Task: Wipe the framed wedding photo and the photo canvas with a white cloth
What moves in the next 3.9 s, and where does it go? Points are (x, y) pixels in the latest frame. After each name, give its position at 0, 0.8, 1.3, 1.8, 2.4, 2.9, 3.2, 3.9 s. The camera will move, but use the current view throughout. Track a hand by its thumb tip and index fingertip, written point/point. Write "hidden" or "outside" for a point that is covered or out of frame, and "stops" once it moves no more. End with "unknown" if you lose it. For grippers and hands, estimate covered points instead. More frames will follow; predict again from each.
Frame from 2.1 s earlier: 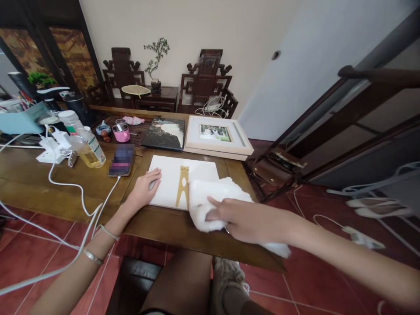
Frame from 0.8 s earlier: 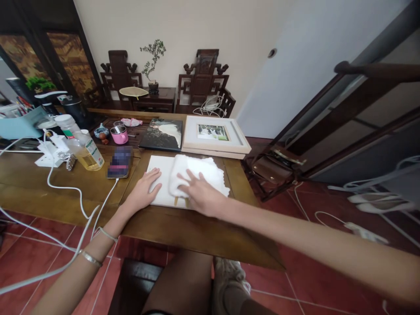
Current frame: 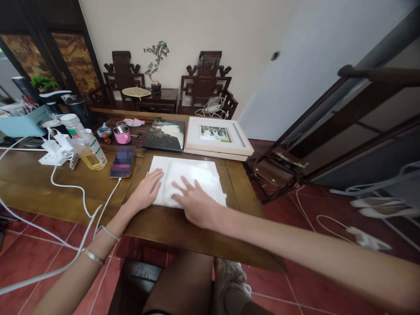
white cloth: (194, 186) (176, 180) (191, 170) (183, 163) (215, 195) (211, 169) (219, 190) (215, 176)
left hand: (161, 183)/(166, 175) (153, 174)/(158, 164) (160, 183)/(166, 175) (159, 182)/(165, 175) (162, 185)/(165, 173) stops
right hand: (189, 207)/(171, 196) (172, 198)/(160, 191) (186, 182)/(173, 178) (173, 164)/(166, 166) (227, 222)/(205, 217) (213, 181)/(197, 178) (228, 211)/(210, 212) (218, 190)/(202, 187)

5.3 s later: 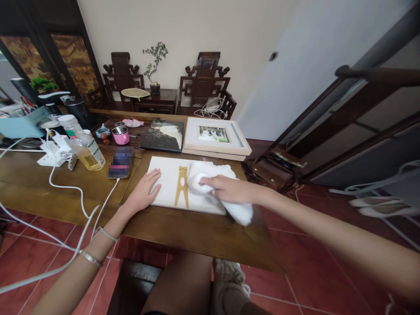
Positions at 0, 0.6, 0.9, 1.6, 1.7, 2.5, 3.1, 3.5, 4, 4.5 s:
white cloth: (215, 183) (188, 203) (193, 171) (189, 187) (193, 169) (187, 183) (189, 163) (214, 200) (204, 166) (193, 192)
right hand: (215, 193)/(203, 192) (190, 234)/(166, 223) (202, 187)/(174, 181) (200, 207)/(168, 198) (195, 185)/(172, 176) (189, 198)/(169, 194) (189, 166)/(173, 165) (233, 227)/(202, 224) (208, 179)/(188, 172) (200, 217)/(175, 209)

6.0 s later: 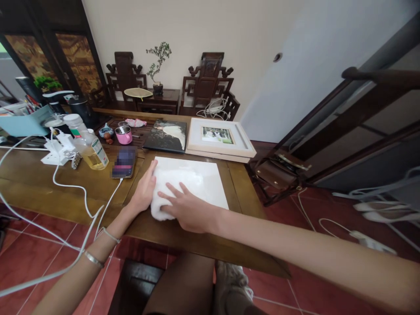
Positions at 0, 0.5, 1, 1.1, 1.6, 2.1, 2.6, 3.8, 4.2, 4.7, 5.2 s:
white cloth: (178, 192) (177, 162) (210, 168) (217, 174) (215, 180) (221, 193) (215, 169) (191, 199) (199, 167) (192, 199) (181, 171)
left hand: (156, 176)/(158, 162) (164, 183)/(167, 175) (163, 185)/(167, 175) (162, 185)/(167, 175) (163, 185)/(168, 175) (163, 185)/(168, 176) (163, 185)/(166, 175) (162, 186)/(168, 176) (163, 185)/(168, 175) (162, 184)/(168, 176) (154, 174)/(157, 162)
right hand: (178, 215)/(159, 208) (174, 170)/(161, 171) (211, 172)/(194, 167) (222, 186)/(202, 180) (226, 194)/(202, 190) (238, 210)/(213, 212) (218, 181)/(203, 180) (198, 228)/(172, 219) (203, 183)/(180, 174) (199, 228)/(171, 217) (178, 190)/(161, 182)

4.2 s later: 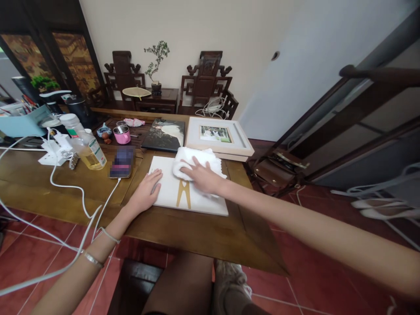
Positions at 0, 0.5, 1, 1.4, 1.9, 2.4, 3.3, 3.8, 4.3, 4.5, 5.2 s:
white cloth: (197, 166) (190, 198) (179, 170) (186, 189) (169, 161) (217, 174) (216, 192) (214, 175) (190, 191) (192, 186) (189, 197)
left hand: (161, 184)/(166, 175) (160, 184)/(166, 176) (152, 174)/(155, 162) (159, 179)/(163, 171) (160, 183)/(166, 177) stops
right hand: (201, 182)/(178, 174) (197, 228)/(169, 216) (176, 190)/(159, 181) (192, 209)/(171, 205) (166, 169)/(154, 168) (222, 190)/(200, 184) (233, 211)/(205, 210) (213, 183)/(196, 173) (188, 220)/(168, 210) (192, 210)/(171, 201) (189, 222)/(170, 214)

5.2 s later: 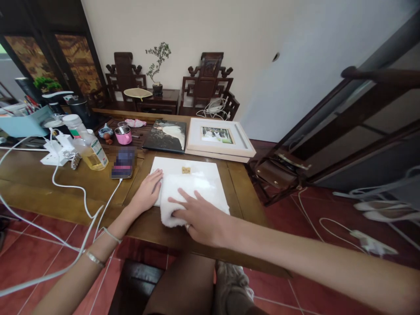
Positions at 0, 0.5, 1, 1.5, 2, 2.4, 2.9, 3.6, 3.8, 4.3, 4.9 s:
white cloth: (190, 198) (179, 177) (189, 170) (181, 163) (217, 200) (211, 170) (209, 199) (192, 199) (192, 191) (190, 177) (193, 168)
left hand: (161, 183)/(167, 175) (150, 173)/(154, 161) (162, 181)/(165, 170) (161, 184)/(168, 179) (161, 185)/(168, 178) stops
right hand: (190, 222)/(171, 215) (176, 197)/(160, 189) (192, 183)/(178, 181) (179, 174)/(166, 173) (235, 217)/(210, 223) (213, 180)/(194, 176) (210, 219)/(186, 210) (189, 225)/(169, 214) (199, 214)/(172, 205) (192, 198)/(170, 190) (193, 183)/(174, 178)

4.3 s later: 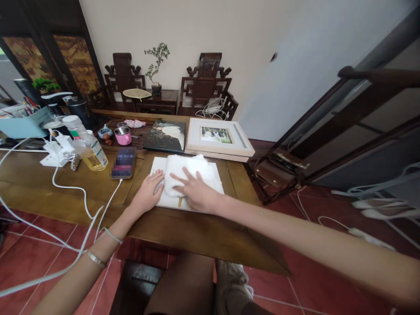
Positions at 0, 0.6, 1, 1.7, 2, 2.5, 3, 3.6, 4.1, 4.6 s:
white cloth: (190, 177) (193, 168) (191, 201) (178, 177) (189, 201) (175, 161) (216, 167) (214, 173) (222, 201) (214, 166)
left hand: (162, 185)/(167, 176) (161, 184)/(167, 176) (161, 184)/(166, 176) (156, 175)/(158, 163) (162, 180)/(165, 171) (163, 185)/(167, 176) stops
right hand: (192, 198)/(170, 190) (193, 183)/(174, 178) (192, 228)/(168, 216) (177, 194)/(159, 190) (189, 221)/(176, 223) (168, 170)/(160, 170) (216, 173)/(199, 169) (221, 183)/(199, 180) (243, 222)/(212, 224) (217, 174)/(199, 171)

